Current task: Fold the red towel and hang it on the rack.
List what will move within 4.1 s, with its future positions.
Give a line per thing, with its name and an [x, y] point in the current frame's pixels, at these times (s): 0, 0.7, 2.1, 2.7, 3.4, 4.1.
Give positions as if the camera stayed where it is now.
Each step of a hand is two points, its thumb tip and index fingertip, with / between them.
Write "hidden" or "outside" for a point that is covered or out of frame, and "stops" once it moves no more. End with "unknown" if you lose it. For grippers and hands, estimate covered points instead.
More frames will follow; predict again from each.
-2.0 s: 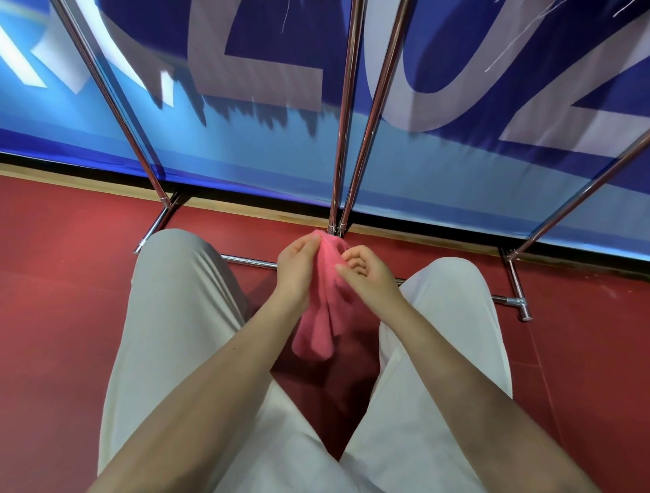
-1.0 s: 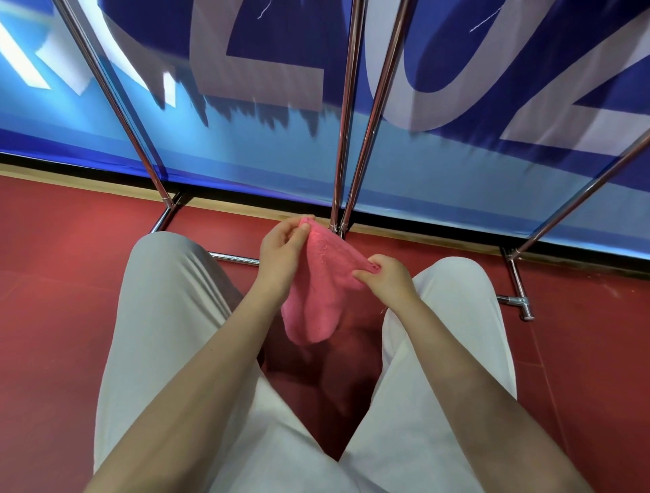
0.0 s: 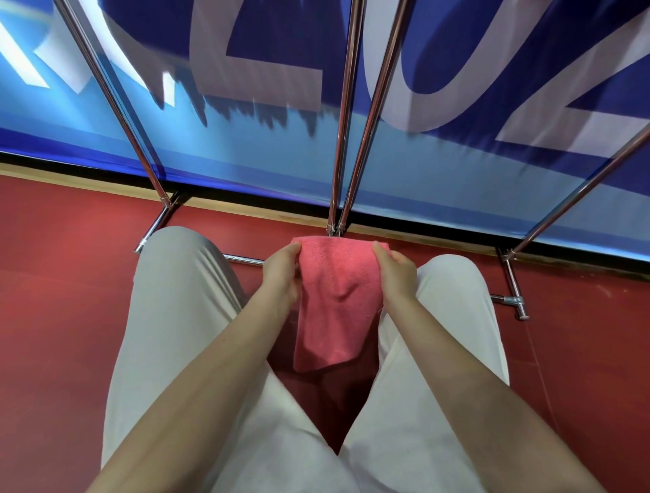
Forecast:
red towel: [336, 299] [336, 291] [348, 283] [319, 258] [421, 143] outside
left hand: [302, 248]/[303, 250] [324, 248]/[329, 241] [343, 237]/[347, 224] [308, 213]/[310, 202] [339, 97]/[341, 84] outside
right hand: [377, 241]/[375, 268] [340, 236]/[339, 254] [357, 234]/[361, 233] [314, 288]/[314, 280] [460, 126]/[455, 142] outside

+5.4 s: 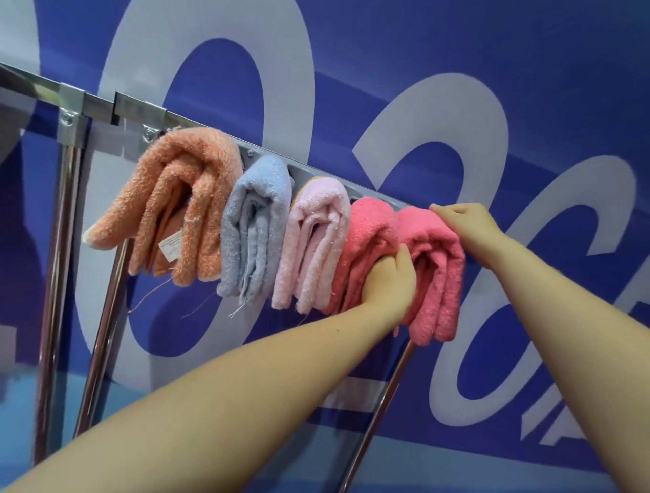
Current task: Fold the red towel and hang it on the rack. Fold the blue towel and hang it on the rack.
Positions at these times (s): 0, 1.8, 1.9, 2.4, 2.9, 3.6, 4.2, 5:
red towel: [432, 266] hidden hidden hidden [377, 336] [377, 336] hidden hidden
left hand: [400, 242]/[404, 259] outside outside outside outside outside outside outside
right hand: [429, 205]/[438, 226] outside outside outside outside outside outside outside

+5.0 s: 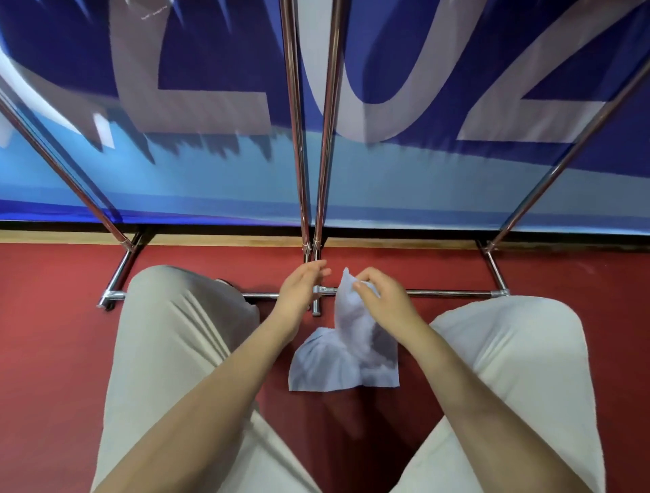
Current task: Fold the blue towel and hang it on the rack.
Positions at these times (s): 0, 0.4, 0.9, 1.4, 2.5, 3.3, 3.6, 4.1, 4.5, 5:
light blue towel: [353, 344] [352, 348] [351, 348] [322, 323] [358, 337] [348, 332] [333, 332] [314, 319] [342, 342] [353, 336]
left hand: [315, 265]/[326, 262] [354, 285]/[363, 299] [349, 286]/[369, 298] [263, 246]/[278, 250] [351, 269]/[351, 285] [324, 257]/[326, 267] [293, 259]/[294, 271] [243, 263]/[249, 268] [312, 290]/[314, 307] [336, 271]/[356, 278]
right hand: [355, 282]/[355, 291] [363, 288]/[364, 292] [364, 287]/[360, 288] [348, 321]/[364, 329] [363, 275]/[359, 279] [370, 300]/[366, 308] [366, 316]/[369, 328] [386, 312]/[376, 307] [363, 304]/[357, 310] [362, 277]/[356, 287]

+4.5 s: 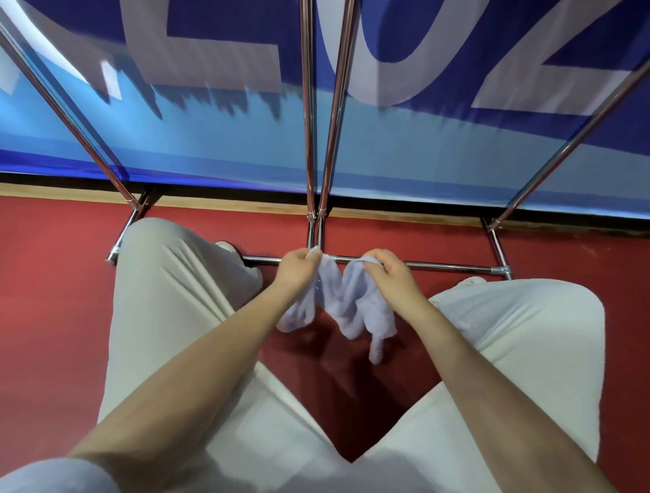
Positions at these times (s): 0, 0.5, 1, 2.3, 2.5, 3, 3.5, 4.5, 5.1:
light blue towel: [343, 297] [355, 290] [357, 288] [346, 296] [344, 283] [328, 284] [347, 283] [348, 276] [329, 263]
left hand: [316, 247]/[318, 263] [341, 228]/[360, 235] [355, 231]/[351, 246] [286, 209]/[290, 220] [303, 222]/[313, 225] [312, 227]/[316, 238] [336, 224]/[343, 228] [347, 220]/[356, 219] [298, 190]/[309, 192]
right hand: [366, 262]/[360, 266] [367, 233]/[361, 242] [374, 237]/[366, 240] [405, 243]/[388, 237] [391, 248]/[381, 242] [364, 241]/[359, 242] [344, 229]/[341, 233] [357, 219]/[360, 227] [354, 255]/[357, 257]

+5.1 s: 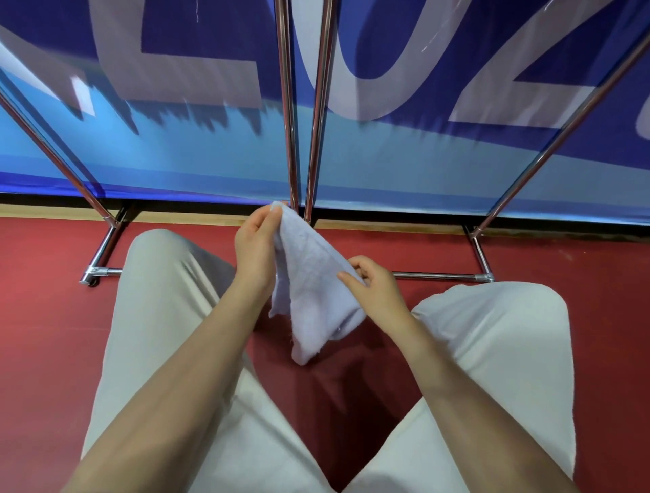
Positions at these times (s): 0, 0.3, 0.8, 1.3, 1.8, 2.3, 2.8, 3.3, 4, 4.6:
light blue towel: [313, 283] [307, 289] [304, 277] [319, 290] [329, 275] [342, 288] [339, 286] [332, 279] [337, 278] [338, 296]
left hand: [278, 209]/[290, 211] [241, 206]/[248, 201] [253, 206]/[262, 206] [268, 210]/[278, 210] [231, 223]/[238, 223] [255, 220]/[266, 226] [291, 227]/[301, 229] [319, 227]/[329, 228] [330, 232]/[341, 234] [351, 238]/[361, 236]
right hand: [338, 273]/[341, 275] [349, 292]/[362, 301] [369, 292]/[372, 294] [388, 302]/[394, 305] [407, 252]/[406, 255] [431, 252]/[427, 260] [399, 251]/[396, 240] [354, 247]/[346, 240] [336, 245]/[333, 243] [354, 236]/[356, 240]

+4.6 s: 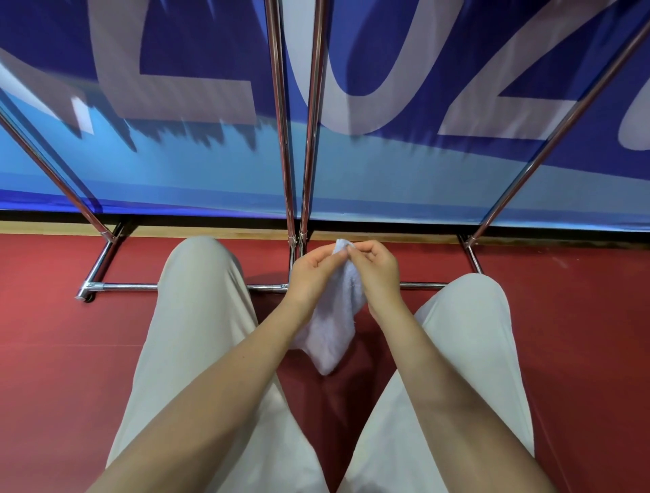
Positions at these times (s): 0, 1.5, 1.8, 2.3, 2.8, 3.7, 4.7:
light blue towel: [332, 307] [329, 293] [323, 284] [339, 277] [329, 283] [332, 296] [345, 307]
left hand: [344, 250]/[353, 248] [321, 245]/[330, 241] [313, 237]/[323, 233] [287, 225]/[298, 224] [290, 237]/[300, 251] [315, 250]/[324, 246] [338, 243]/[353, 250]
right hand: [346, 248]/[348, 251] [354, 283]/[358, 281] [355, 280]/[364, 285] [379, 245]/[386, 262] [366, 245]/[375, 263] [340, 256]/[328, 262] [354, 249]/[357, 249]

